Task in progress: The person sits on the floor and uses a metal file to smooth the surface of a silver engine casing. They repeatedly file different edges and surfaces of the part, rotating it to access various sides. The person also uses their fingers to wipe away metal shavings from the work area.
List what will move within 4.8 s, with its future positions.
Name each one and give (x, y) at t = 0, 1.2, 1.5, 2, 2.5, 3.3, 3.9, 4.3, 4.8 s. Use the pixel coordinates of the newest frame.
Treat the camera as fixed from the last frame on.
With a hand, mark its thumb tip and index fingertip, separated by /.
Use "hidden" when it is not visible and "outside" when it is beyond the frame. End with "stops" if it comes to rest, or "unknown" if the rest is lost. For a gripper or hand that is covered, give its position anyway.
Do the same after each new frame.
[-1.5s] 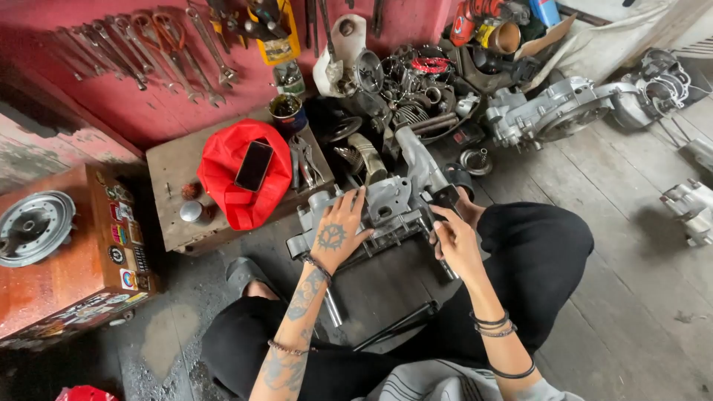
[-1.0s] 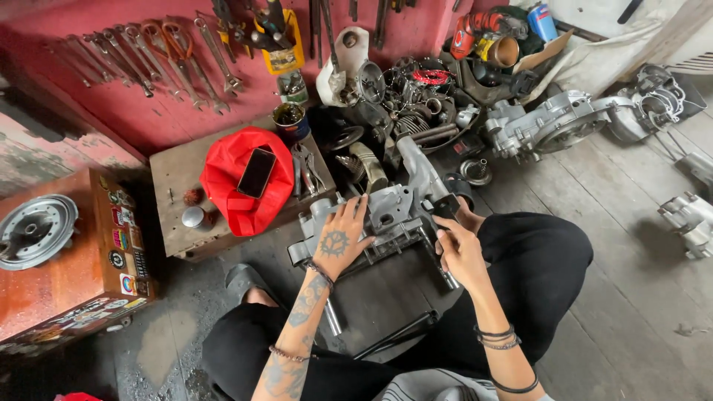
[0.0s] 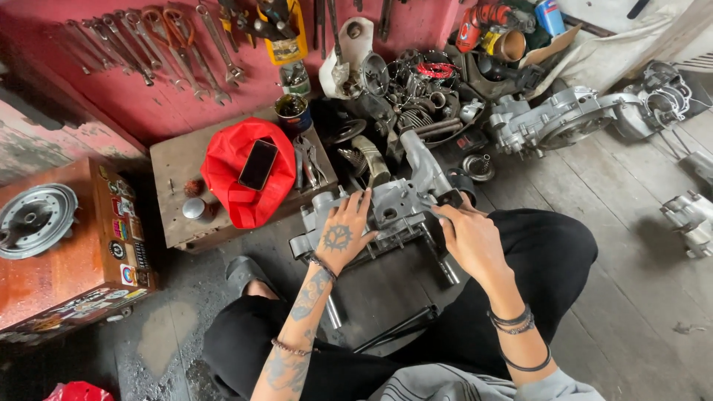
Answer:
dark metal file: (439, 209) (448, 205) (446, 205) (441, 238) (431, 231) (410, 234) (407, 210) (409, 184) (404, 182)
right hand: (440, 221)/(432, 216) (444, 210)/(438, 202) (448, 211)/(443, 202) (444, 245)/(440, 242) (435, 235)/(430, 227) (409, 239)/(401, 229) (429, 223)/(418, 207) (408, 185)/(416, 181) (403, 185)/(413, 183)

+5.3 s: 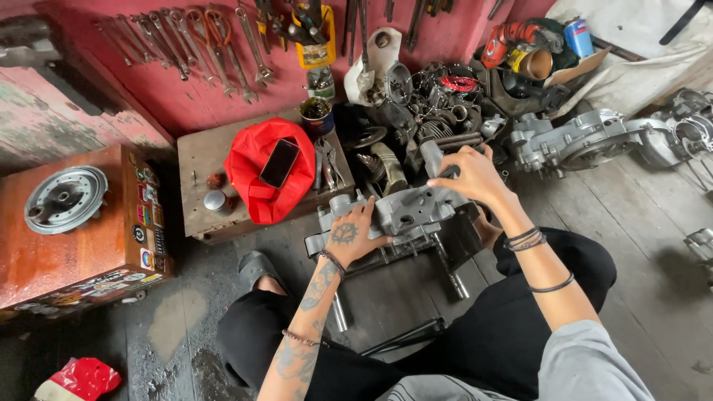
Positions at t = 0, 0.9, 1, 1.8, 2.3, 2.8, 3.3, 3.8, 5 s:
silver engine casing: (400, 214) (398, 215) (399, 214) (389, 216) (387, 222) (386, 220) (395, 213) stops
dark metal file: (435, 182) (418, 189) (421, 181) (371, 202) (378, 228) (372, 231) (344, 206) (426, 232) (417, 243)
left hand: (392, 240)/(372, 199) (391, 239)/(369, 198) (391, 239)/(370, 199) (348, 236)/(338, 206) (341, 231)/(336, 205) (346, 221)/(333, 209) (351, 211)/(356, 215) (366, 247)/(356, 227) (368, 256)/(359, 237)
right hand: (432, 182)/(443, 177) (411, 193)/(429, 185) (413, 183)/(433, 178) (375, 193)/(388, 175) (381, 218)/(388, 200) (377, 217)/(383, 197) (371, 240)/(361, 237) (484, 216)/(479, 216) (451, 238)/(446, 235)

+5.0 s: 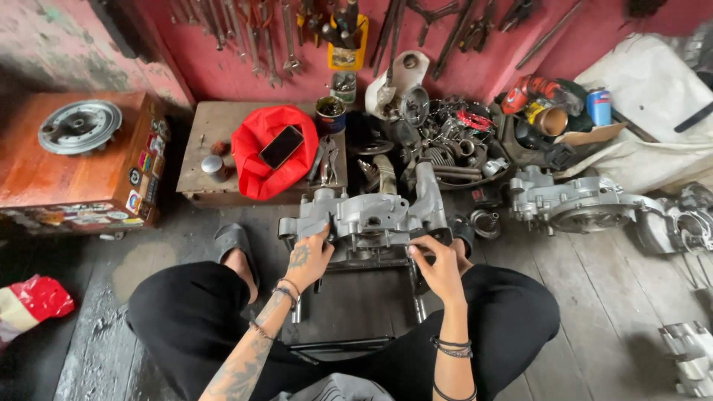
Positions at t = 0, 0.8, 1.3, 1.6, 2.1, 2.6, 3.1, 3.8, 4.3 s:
dark metal file: (379, 246) (367, 247) (377, 242) (379, 235) stops
left hand: (330, 246)/(328, 227) (311, 242)/(308, 226) (305, 248)/(305, 233) (312, 255)/(312, 238) (311, 248)/(312, 237) (316, 250)/(318, 238) (317, 252)/(318, 239) (309, 247)/(307, 234) (332, 224)/(335, 213)
right hand: (411, 248)/(407, 245) (405, 251)/(401, 247) (428, 233)/(429, 226) (414, 234)/(423, 219) stops

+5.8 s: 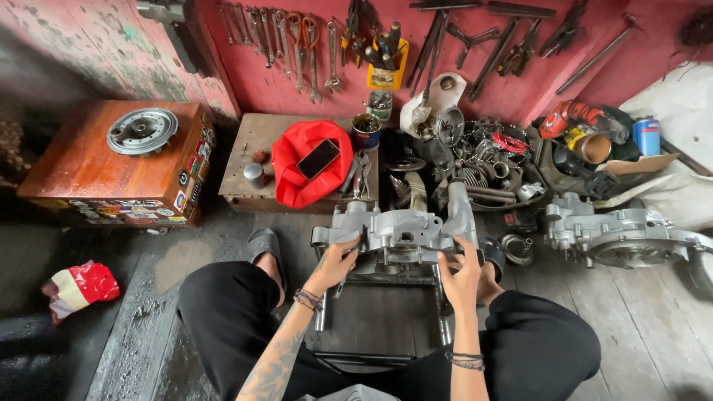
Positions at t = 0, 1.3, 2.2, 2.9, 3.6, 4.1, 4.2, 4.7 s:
left hand: (353, 254)/(356, 240) (341, 255)/(340, 241) (346, 264)/(343, 252) (357, 241)/(357, 228) (360, 252)/(359, 237) (367, 253)/(366, 236) (364, 250)/(362, 234) (356, 249)/(353, 234)

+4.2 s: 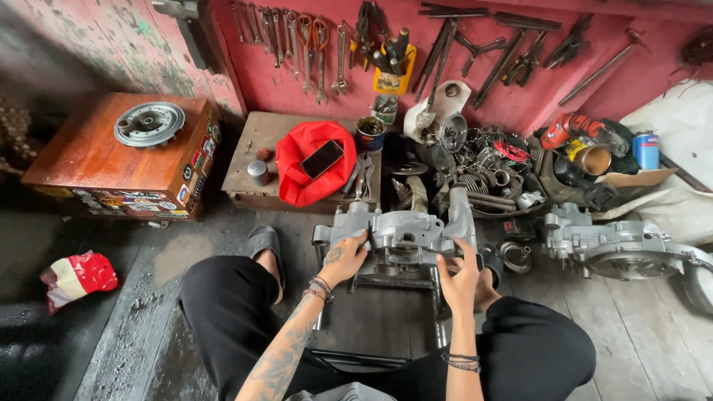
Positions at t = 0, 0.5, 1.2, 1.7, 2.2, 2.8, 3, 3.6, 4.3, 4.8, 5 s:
dark metal file: (409, 250) (408, 252) (411, 251) (408, 251) (404, 250) (405, 251) (405, 250) (404, 249) (470, 243) (452, 177) (447, 177)
left hand: (366, 248)/(364, 233) (358, 248)/(355, 232) (367, 259)/(365, 242) (357, 248)/(355, 231) (349, 250)/(347, 237) (351, 256)/(350, 241) (348, 255)/(345, 239) (348, 255)/(344, 240) (389, 218)/(390, 176) (436, 207)/(437, 154) (430, 205)/(427, 154)
right hand: (440, 255)/(456, 240) (439, 257)/(456, 242) (440, 257)/(455, 241) (439, 257)/(455, 241) (439, 256)/(455, 241) (438, 256)/(455, 241) (439, 255)/(454, 240) (438, 255)/(454, 240) (468, 247)/(471, 241) (437, 196)/(430, 202) (442, 175)/(432, 181)

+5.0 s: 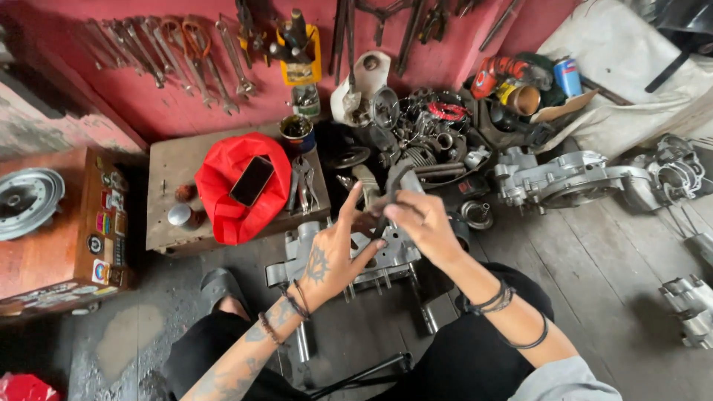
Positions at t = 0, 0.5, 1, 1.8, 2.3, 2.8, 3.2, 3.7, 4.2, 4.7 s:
dark metal file: (389, 203) (404, 232) (414, 230) (413, 239) (413, 238) (417, 235) (416, 240) (414, 239) (422, 232) (392, 230)
left hand: (379, 237)/(358, 183) (343, 253)/(341, 231) (335, 251)/(334, 238) (368, 276)/(361, 233) (366, 274)/(361, 233) (366, 274)/(361, 234) (359, 270)/(357, 265) (361, 268)/(355, 264) (362, 268)/(355, 264) (350, 285)/(353, 233)
right hand: (382, 206)/(373, 211) (395, 238)/(412, 231) (405, 236)/(424, 226) (409, 246)/(423, 229) (408, 250)/(422, 230) (413, 244)/(430, 226) (409, 252)/(424, 236) (407, 250)/(420, 234) (418, 240)/(433, 225) (392, 235)/(405, 228)

